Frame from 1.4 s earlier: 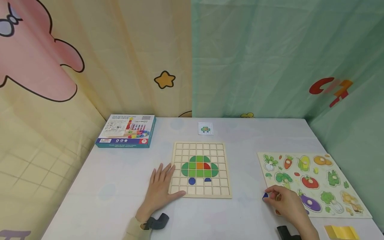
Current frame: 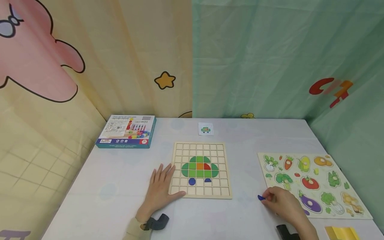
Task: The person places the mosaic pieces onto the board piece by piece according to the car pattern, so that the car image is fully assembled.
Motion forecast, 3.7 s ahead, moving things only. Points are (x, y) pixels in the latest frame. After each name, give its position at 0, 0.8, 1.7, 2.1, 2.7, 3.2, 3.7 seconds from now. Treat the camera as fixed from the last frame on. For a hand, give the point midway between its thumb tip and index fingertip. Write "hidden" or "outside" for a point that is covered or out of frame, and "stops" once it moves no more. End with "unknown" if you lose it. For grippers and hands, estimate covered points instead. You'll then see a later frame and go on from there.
blue semicircle mosaic piece: (261, 198) (253, 197) (225, 186) (212, 185) (207, 183) (207, 183) hidden
right hand: (262, 203) (254, 200) (226, 188) (212, 187) (208, 186) (207, 186) unknown

